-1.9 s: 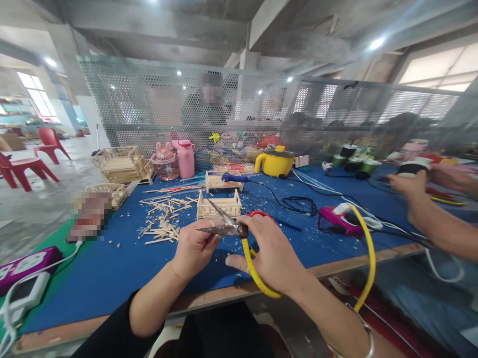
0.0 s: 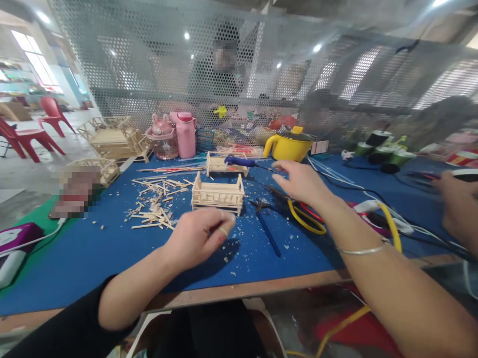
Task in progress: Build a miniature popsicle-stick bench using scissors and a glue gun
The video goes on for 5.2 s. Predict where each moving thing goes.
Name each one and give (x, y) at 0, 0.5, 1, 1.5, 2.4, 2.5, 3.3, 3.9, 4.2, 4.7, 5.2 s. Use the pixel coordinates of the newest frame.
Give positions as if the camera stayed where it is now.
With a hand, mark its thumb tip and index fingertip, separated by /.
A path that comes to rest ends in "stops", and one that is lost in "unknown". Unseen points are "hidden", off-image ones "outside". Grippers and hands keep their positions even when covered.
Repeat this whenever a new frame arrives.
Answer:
blue hot glue gun: (240, 161) (234, 157) (243, 159) (282, 186) (274, 216) (274, 217) (280, 218) (298, 184) (246, 157) (231, 163) (231, 163)
thin wooden stick: (223, 231) (220, 215) (217, 202) (215, 191) (221, 194) (221, 195) (223, 196) (221, 195) (220, 193) (218, 192) (235, 221)
left hand: (227, 219)/(230, 223) (194, 176)/(196, 179) (202, 184)/(204, 186) (208, 188)/(209, 195) (208, 188)/(209, 194) (208, 189)/(209, 194) (209, 189)/(209, 193) (208, 189)/(209, 193) (205, 188)/(206, 190) (212, 200)/(212, 202) (231, 225)/(231, 219)
right hand: (276, 175)/(273, 167) (235, 166)/(235, 160) (242, 167)/(239, 156) (295, 182)/(271, 196) (279, 222)/(269, 227) (278, 222)/(269, 227) (280, 227)/(274, 231) (288, 191)/(286, 180) (244, 164)/(243, 153) (225, 185)/(220, 183) (242, 221)/(238, 224)

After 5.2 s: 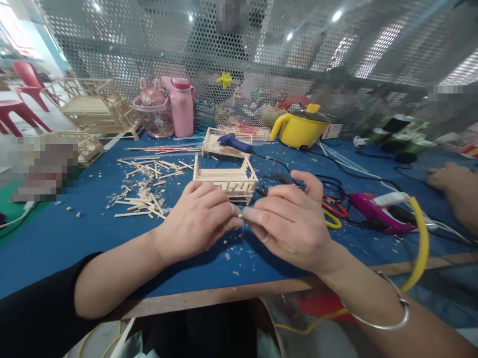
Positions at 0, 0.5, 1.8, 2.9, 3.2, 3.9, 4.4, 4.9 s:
thin wooden stick: (240, 215) (238, 183) (242, 183) (229, 181) (227, 181) (227, 181) (227, 180) (231, 181)
left hand: (235, 219)/(235, 212) (228, 190)/(249, 159) (240, 189)/(259, 155) (221, 192)/(235, 156) (216, 200)/(228, 163) (215, 201)/(223, 163) (216, 201)/(223, 163) (224, 197)/(237, 160)
right hand: (249, 215)/(244, 218) (252, 192)/(253, 196) (248, 186)/(251, 175) (249, 197)/(243, 184) (247, 190)/(243, 185) (247, 188)/(243, 185) (250, 194)/(240, 180) (245, 192)/(241, 182)

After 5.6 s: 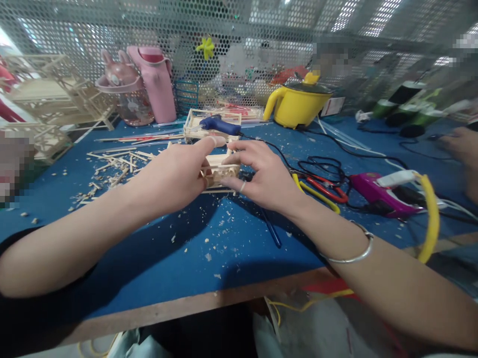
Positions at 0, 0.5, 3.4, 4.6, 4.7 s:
miniature stick bench with lattice railing: (210, 173) (203, 165) (173, 178) (168, 177) (170, 175)
left hand: (211, 175)/(222, 146) (208, 176)/(211, 151) (172, 162)/(184, 164) (161, 183)/(167, 183) (163, 184)/(167, 187)
right hand: (222, 182)/(223, 168) (221, 171)/(208, 157) (179, 158)/(165, 169) (179, 162)/(169, 159) (181, 162)/(170, 162)

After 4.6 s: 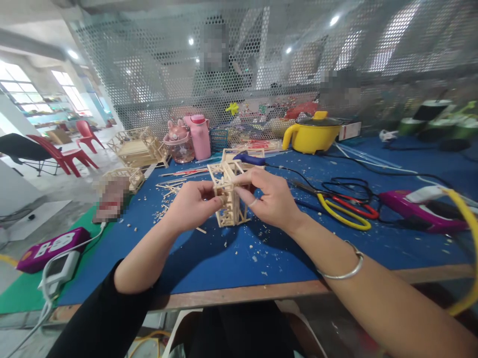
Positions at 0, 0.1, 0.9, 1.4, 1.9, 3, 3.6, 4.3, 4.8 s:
left hand: (224, 202)/(226, 202) (224, 203)/(225, 205) (229, 205)/(229, 203) (233, 201)/(234, 198) (235, 205)/(227, 195) (232, 198)/(215, 189) (233, 194)/(214, 176) (233, 192)/(210, 163) (182, 171)/(187, 167)
right hand: (239, 188)/(233, 187) (240, 188)/(234, 189) (233, 198)/(224, 197) (237, 192)/(224, 194) (236, 194)/(223, 195) (246, 194)/(244, 162) (255, 206)/(235, 171) stops

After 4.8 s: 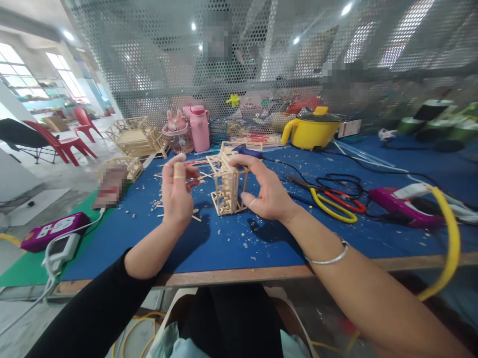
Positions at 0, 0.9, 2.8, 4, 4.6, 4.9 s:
left hand: (178, 160)/(184, 157) (214, 189)/(217, 191) (175, 164)/(178, 172) (161, 158)/(165, 166) (169, 183)/(170, 180) (180, 180)/(186, 176)

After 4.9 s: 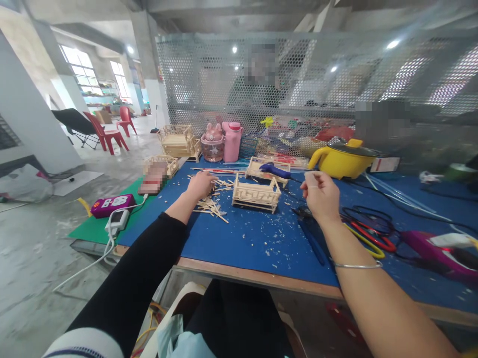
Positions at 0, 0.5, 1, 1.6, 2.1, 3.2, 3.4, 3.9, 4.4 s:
left hand: (212, 184)/(217, 182) (209, 169)/(212, 167) (216, 186)/(220, 185) (232, 181)/(231, 180) (233, 183)/(232, 181) (238, 203)/(237, 176) (238, 200)/(234, 174) (237, 200)/(232, 173) (223, 189)/(223, 163)

